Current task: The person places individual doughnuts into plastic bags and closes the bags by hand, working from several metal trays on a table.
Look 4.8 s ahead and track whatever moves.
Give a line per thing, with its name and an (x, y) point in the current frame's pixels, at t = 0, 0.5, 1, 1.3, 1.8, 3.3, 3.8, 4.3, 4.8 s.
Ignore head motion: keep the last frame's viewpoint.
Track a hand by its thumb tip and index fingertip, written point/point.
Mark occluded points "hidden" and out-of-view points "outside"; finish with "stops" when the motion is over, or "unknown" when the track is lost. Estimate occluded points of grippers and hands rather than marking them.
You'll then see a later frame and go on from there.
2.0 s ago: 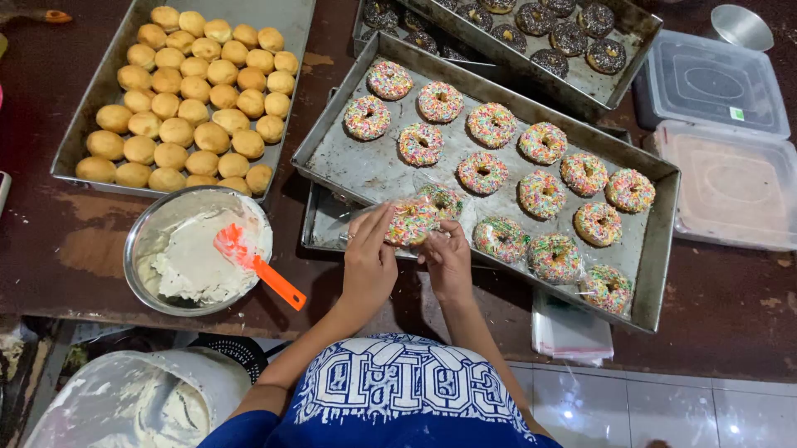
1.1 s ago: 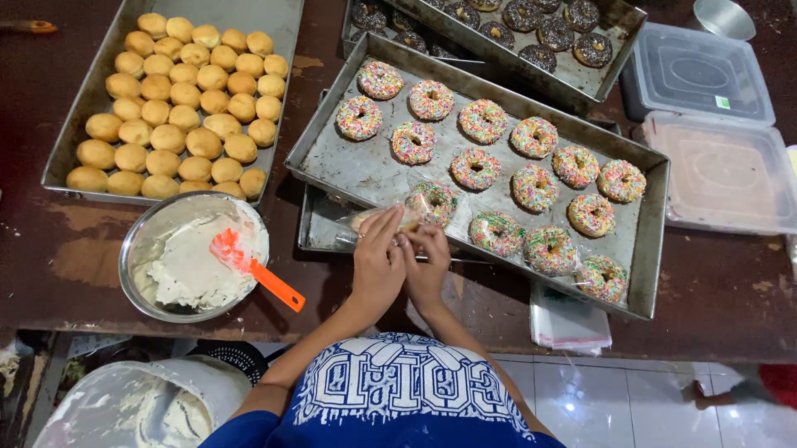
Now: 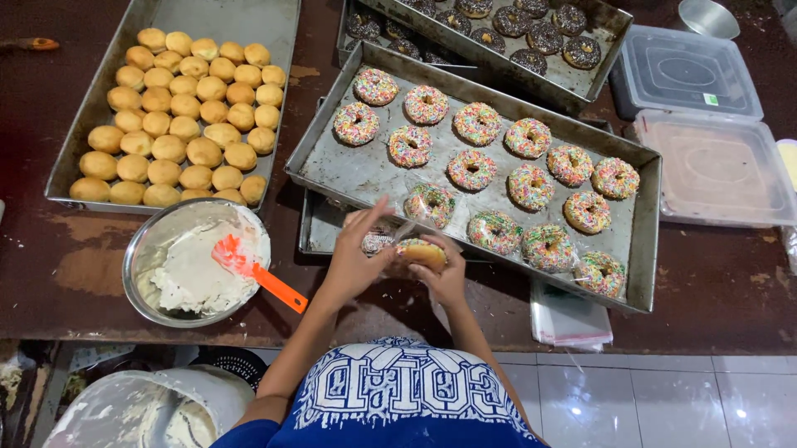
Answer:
rainbow sprinkle doughnut: (421, 253) (426, 260) (426, 280) (428, 268) (436, 283) (445, 318) (425, 283) (348, 147) (352, 164)
clear plastic bag: (416, 250) (425, 256) (426, 276) (429, 265) (436, 278) (443, 314) (425, 280) (349, 147) (351, 164)
left hand: (391, 248)/(388, 197) (396, 233)/(401, 237) (418, 246)/(424, 230) (425, 264)/(436, 245) (411, 250)/(425, 240) (396, 280)/(397, 287) (394, 256)/(383, 239) (345, 156)/(343, 145) (387, 160)/(388, 146)
right hand: (412, 266)/(424, 240) (469, 246)/(447, 223) (427, 243)/(428, 231) (443, 237)/(442, 237) (600, 244)/(589, 248) (510, 286)/(499, 291) (465, 269)/(479, 260) (475, 241)/(478, 234) (487, 272)/(490, 264)

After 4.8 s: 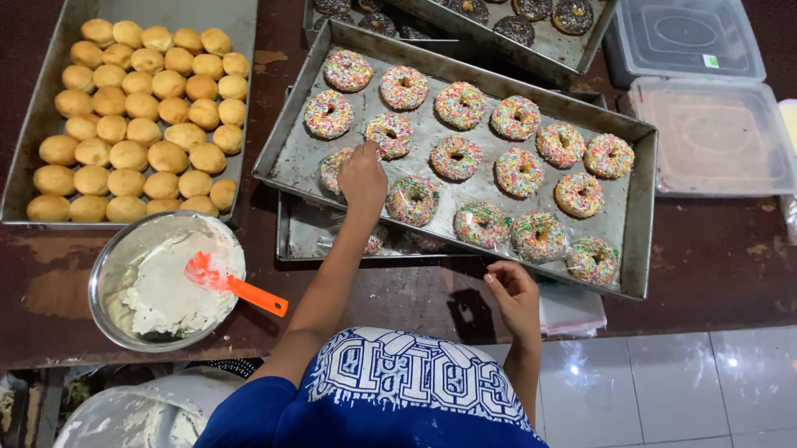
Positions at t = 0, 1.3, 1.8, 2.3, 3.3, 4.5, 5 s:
clear plastic bag: hidden hidden hidden (584, 305) (585, 311) (514, 277) (514, 269)
left hand: (375, 164)/(375, 148) (424, 222)/(414, 227) (481, 314)/(483, 308) (540, 339)/(529, 330) (540, 325)/(548, 317) (491, 273)/(508, 251) (495, 272)/(507, 264)
right hand: (488, 278)/(491, 269) (587, 344)/(606, 354) (624, 326)/(631, 318) (611, 316)/(643, 303) (582, 335)/(582, 327) (615, 214)/(630, 195) (598, 199)/(590, 191)

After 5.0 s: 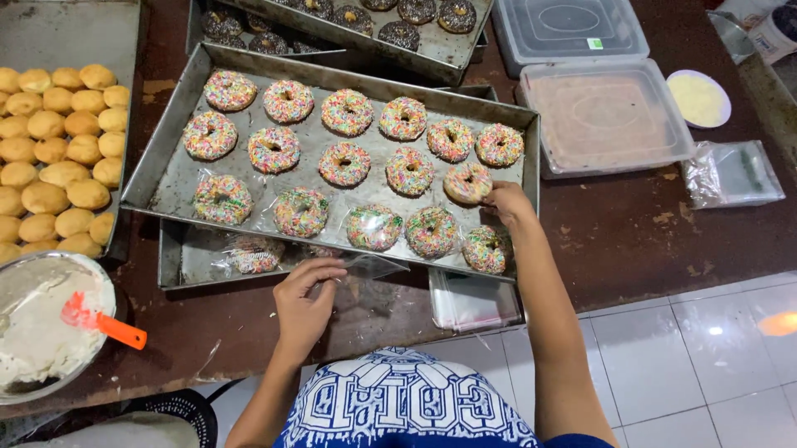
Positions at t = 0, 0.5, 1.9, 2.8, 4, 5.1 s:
rainbow sprinkle doughnut: (467, 184) (457, 177) (411, 239) (398, 239) (386, 251) (416, 270)
clear plastic bag: (361, 274) (349, 259) (373, 238) (384, 236) (385, 246) (416, 260)
left hand: (330, 279)/(339, 270) (319, 276)/(325, 252) (374, 253)/(379, 226) (378, 260)/(386, 229) (372, 257)/(380, 224) (385, 257)/(392, 238)
right hand: (487, 196)/(482, 189) (479, 191)/(474, 173) (447, 241)/(429, 215) (405, 250)/(417, 234) (381, 282)/(404, 233) (424, 276)/(435, 247)

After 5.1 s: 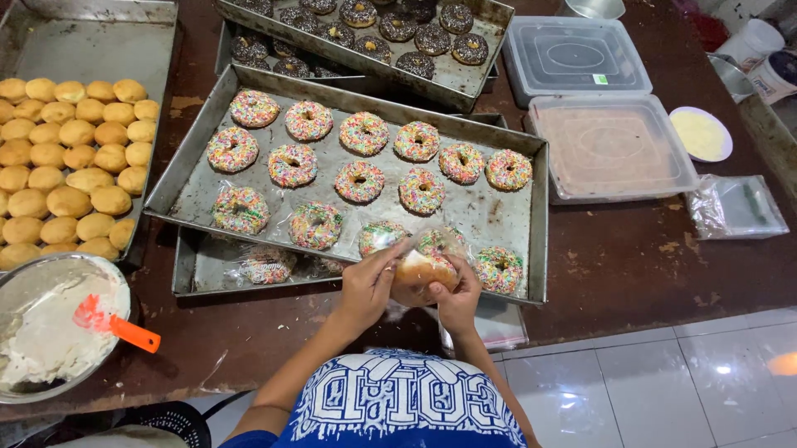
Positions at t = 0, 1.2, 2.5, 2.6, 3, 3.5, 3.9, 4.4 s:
rainbow sprinkle doughnut: (423, 275) (430, 294) (427, 295) (427, 298) (438, 304) (419, 289) (428, 298) (430, 287)
clear plastic bag: (423, 268) (428, 287) (427, 288) (427, 291) (437, 297) (421, 281) (428, 291) (430, 282)
left hand: (393, 261)/(401, 243) (420, 272)/(434, 246) (414, 266)/(424, 243) (416, 269)/(428, 242) (427, 283)/(444, 255) (383, 257)/(398, 245) (392, 262)/(408, 249) (388, 261)/(407, 256)
right hand: (431, 284)/(442, 256) (439, 242)/(440, 239) (436, 264)/(445, 253) (428, 259)/(438, 248) (455, 249)/(463, 249) (626, 265)/(612, 262) (464, 289)/(464, 249) (471, 262)/(468, 253)

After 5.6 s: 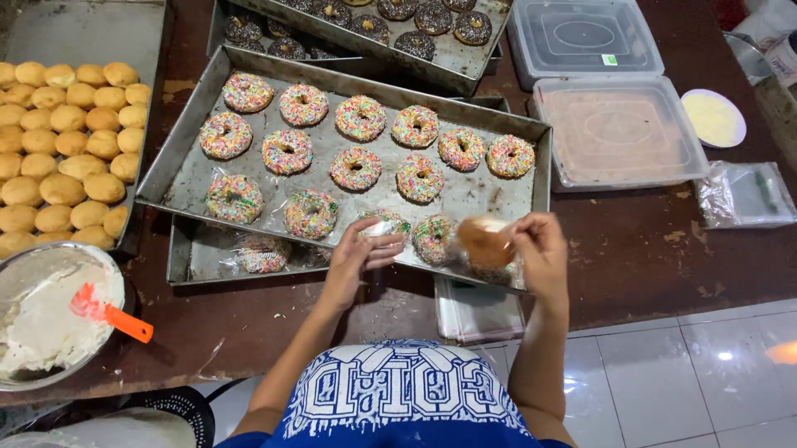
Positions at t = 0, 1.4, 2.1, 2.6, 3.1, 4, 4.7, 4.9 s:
rainbow sprinkle doughnut: (486, 243) (485, 198) (499, 203) stops
clear plastic bag: (486, 243) (490, 198) (501, 203) stops
clear plastic bag: hidden hidden hidden hidden (480, 301) (495, 311) (441, 283) (412, 248)
left hand: (367, 237)/(377, 221) (359, 277)/(369, 279) (343, 310)/(333, 328) (310, 353)/(338, 322) (333, 314)/(328, 295) (475, 308)/(489, 276) (405, 281)/(420, 262) (370, 260)/(380, 236)
right hand: (515, 233)/(522, 226) (476, 169)/(481, 175) (595, 369)/(586, 372) (542, 317)/(551, 302) (521, 313)/(527, 311) (542, 309)/(531, 315) (442, 305)/(439, 294) (490, 210)/(486, 205)

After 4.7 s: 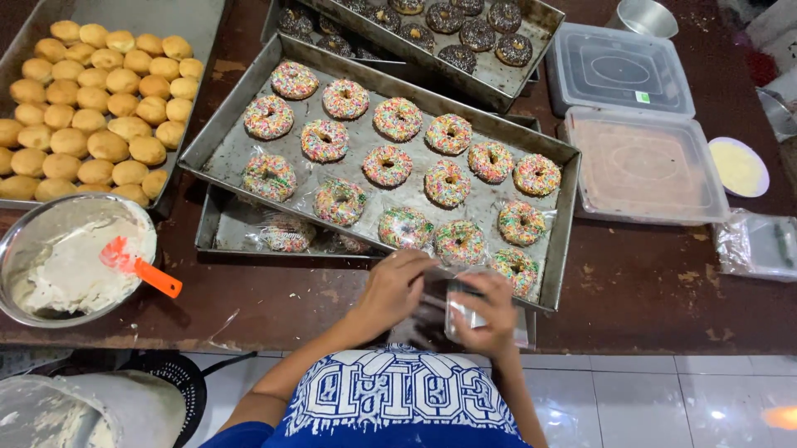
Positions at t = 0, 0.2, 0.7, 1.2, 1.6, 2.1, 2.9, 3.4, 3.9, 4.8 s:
rainbow sprinkle doughnut: (447, 183) (447, 183) (447, 183) (432, 177) (427, 175) (455, 157) (424, 197) (417, 194) (397, 198) (427, 234)
clear plastic bag: (451, 289) (427, 250) (379, 251) (353, 229) (373, 174) (382, 181) (390, 200) (401, 199) (399, 204) (423, 231)
left hand: (419, 280)/(437, 263) (389, 255)/(403, 232) (348, 250)/(365, 238) (330, 233)/(340, 233) (350, 179)/(355, 167) (363, 196)/(369, 165) (390, 209)/(397, 177) (394, 210)/(400, 179) (385, 209)/(388, 174) (414, 224)/(395, 159)
right hand: (454, 308)/(453, 296) (509, 223)/(506, 217) (465, 185)/(466, 187) (462, 176)/(458, 179) (450, 172)/(438, 171) (490, 158)/(475, 142) (458, 207)/(444, 199) (432, 212)/(433, 203) (421, 222)/(428, 211) (427, 240)/(440, 213)

